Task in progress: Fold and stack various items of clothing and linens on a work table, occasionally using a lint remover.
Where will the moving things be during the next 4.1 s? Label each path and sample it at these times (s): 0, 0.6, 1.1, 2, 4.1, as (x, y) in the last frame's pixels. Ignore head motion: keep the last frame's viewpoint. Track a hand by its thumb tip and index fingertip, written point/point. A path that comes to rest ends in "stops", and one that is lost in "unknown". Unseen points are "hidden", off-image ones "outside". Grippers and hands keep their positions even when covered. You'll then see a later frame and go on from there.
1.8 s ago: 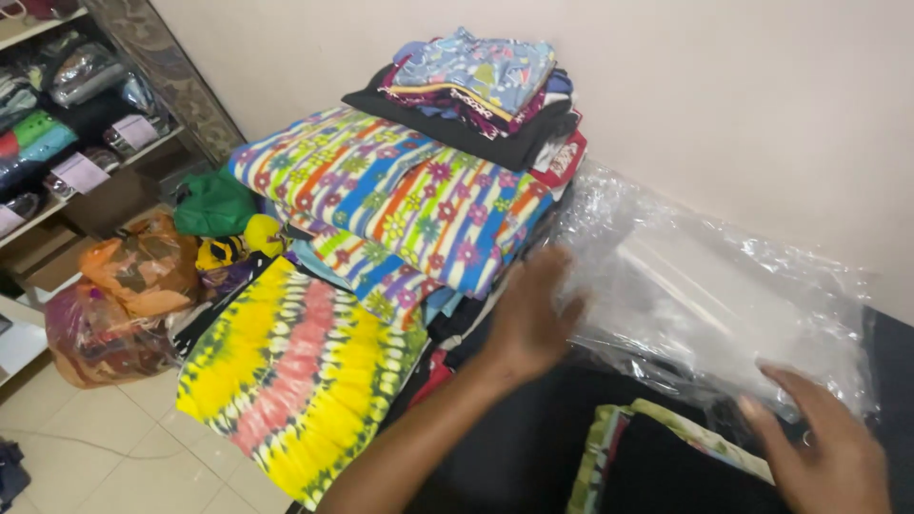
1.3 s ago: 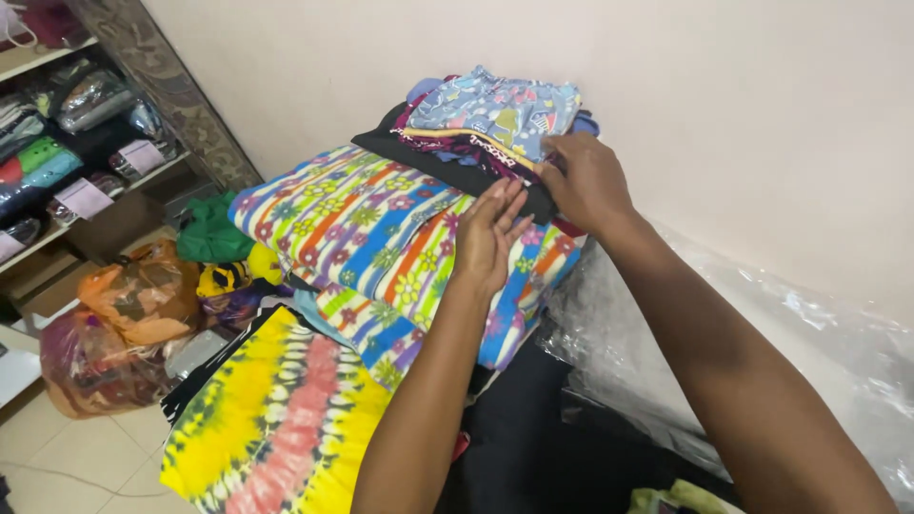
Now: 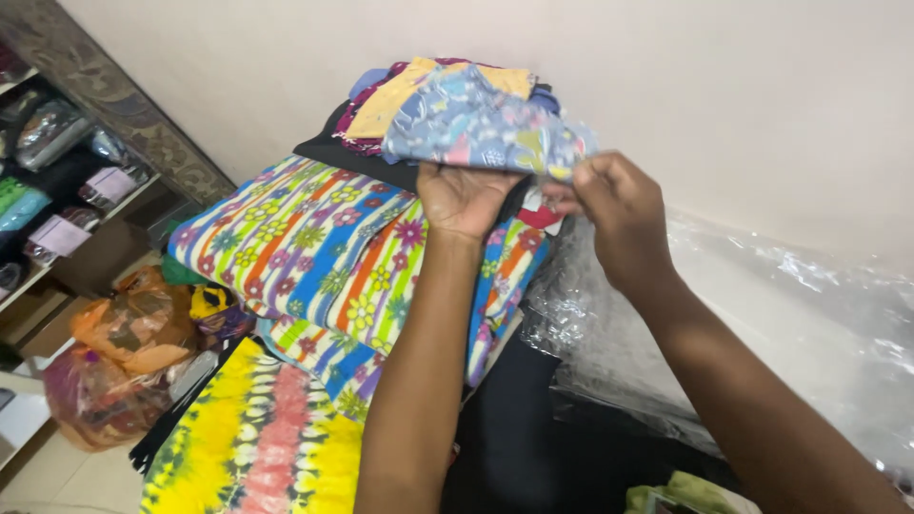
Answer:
blue patterned children's shorts: (483, 128) (617, 347) outside outside outside
left hand: (428, 141)/(470, 112) (479, 272)/(542, 256) outside outside/(683, 494) outside
right hand: (583, 165)/(574, 176) (707, 379)/(718, 313) outside outside outside

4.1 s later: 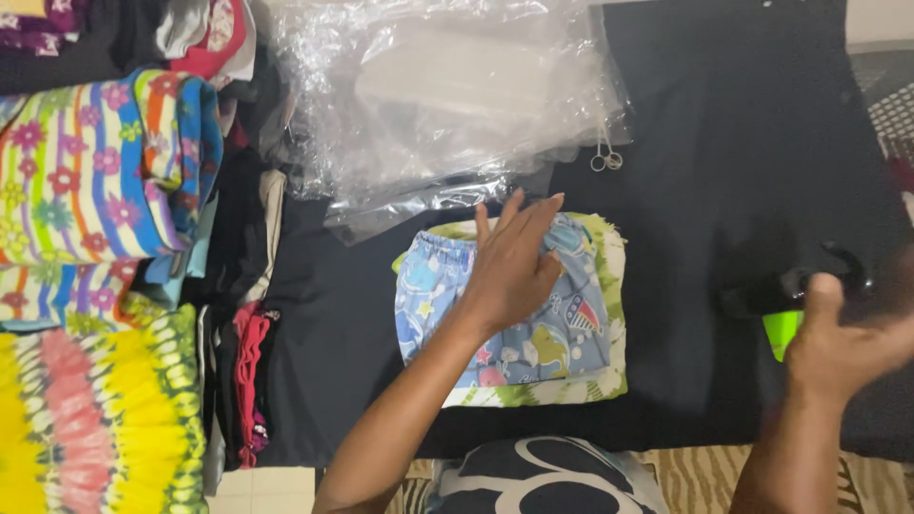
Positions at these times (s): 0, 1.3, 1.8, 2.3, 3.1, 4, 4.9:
blue patterned children's shorts: (500, 303) (495, 314) (487, 309) (491, 312) (497, 299) (488, 288) (501, 283)
black spray bottle: (788, 291) (640, 244) (519, 205) (578, 208) (668, 366) (655, 340) (602, 347)
left hand: (545, 262)/(559, 202) (524, 309)/(535, 310) (527, 312)/(534, 317) (517, 305)/(526, 294) (542, 384)/(566, 317) (511, 320)/(528, 293) (553, 322)/(544, 291)
right hand: (829, 276)/(907, 253) (551, 274)/(536, 240) (432, 254)/(430, 233) (520, 226)/(516, 223) (638, 375)/(635, 341) (549, 348)/(547, 320) (488, 371)/(495, 361)

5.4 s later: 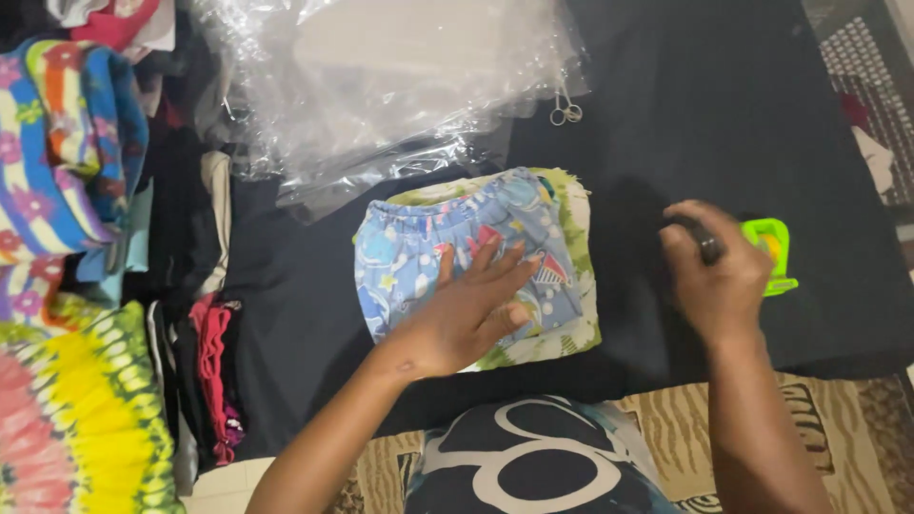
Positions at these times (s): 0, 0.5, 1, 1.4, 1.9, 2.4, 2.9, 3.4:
blue patterned children's shorts: (468, 264) (476, 263) (469, 266) (469, 266) (466, 272) (473, 262) (465, 263) (450, 265)
black spray bottle: (700, 240) (777, 231) (750, 240) stops
left hand: (527, 313)/(534, 260) (566, 293)/(547, 229) (462, 258)/(440, 205) (444, 250)/(424, 202) (374, 270)/(355, 264) (387, 268)/(391, 268) (364, 274)/(386, 257) (394, 267)/(352, 254)
right hand: (674, 234)/(679, 212) (815, 201)/(846, 183) (691, 236)/(750, 175) (459, 257)/(469, 206) (581, 244)/(586, 215) (553, 260)/(550, 245) (567, 242)/(546, 217) (462, 262)/(487, 190)

